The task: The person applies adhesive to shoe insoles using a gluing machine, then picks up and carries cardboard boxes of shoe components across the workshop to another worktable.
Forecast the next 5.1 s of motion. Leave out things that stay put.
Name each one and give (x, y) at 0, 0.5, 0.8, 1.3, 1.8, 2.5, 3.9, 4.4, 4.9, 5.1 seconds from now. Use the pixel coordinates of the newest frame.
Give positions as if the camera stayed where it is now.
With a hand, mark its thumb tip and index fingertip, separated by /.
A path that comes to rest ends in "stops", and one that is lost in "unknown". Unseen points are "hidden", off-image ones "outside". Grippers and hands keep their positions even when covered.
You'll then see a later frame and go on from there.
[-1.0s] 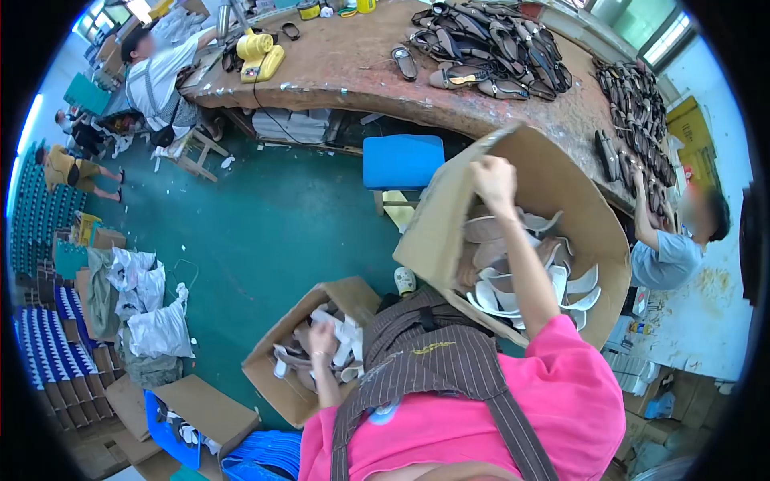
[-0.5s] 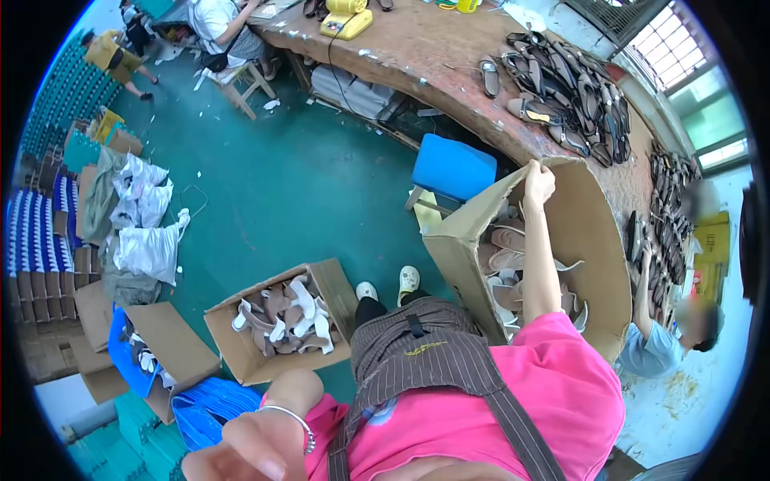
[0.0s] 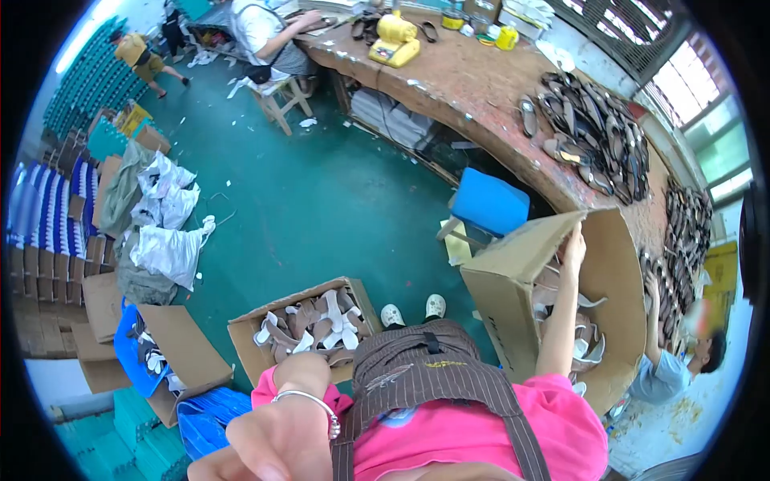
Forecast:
tan insole with white backing: hidden hidden hidden hidden hidden hidden (298, 312) (287, 312) (285, 105) (298, 71)
tan insole with white edge: hidden hidden hidden (544, 282) (576, 299) (567, 269) hidden hidden hidden hidden
right hand: (578, 221)/(565, 228) (569, 247)/(564, 248) (575, 292)/(573, 294) (558, 284)/(554, 286) (584, 313)/(585, 304) (579, 270)/(580, 268) (413, 279)/(411, 277) (367, 244)/(363, 241) (401, 161)/(401, 157) (423, 141)/(424, 138)

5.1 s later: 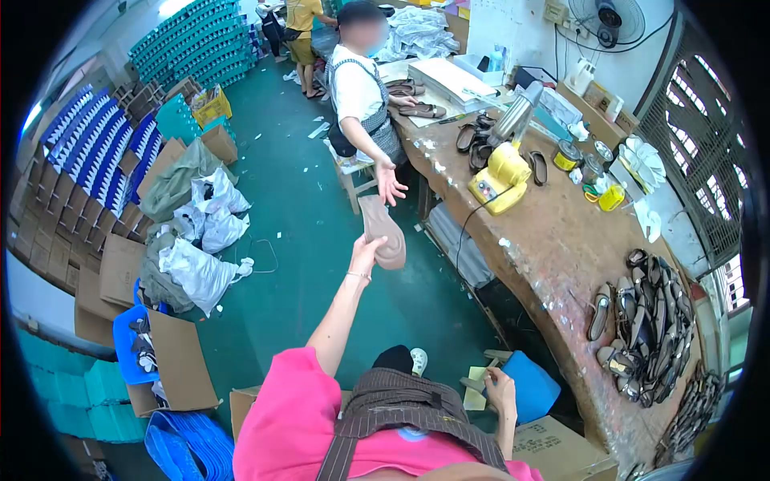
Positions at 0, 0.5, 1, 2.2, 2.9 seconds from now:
large cardboard box of insoles: (559, 455) (559, 455) (559, 455) outside outside
tan insole with white backing: (383, 232) (402, 126) hidden hidden hidden
left hand: (383, 237)/(383, 228) (391, 177)/(391, 172) (478, 311)/(480, 314) outside/(585, 476) outside
right hand: (486, 378)/(488, 368) (480, 328)/(484, 320) (486, 460)/(479, 458) outside outside

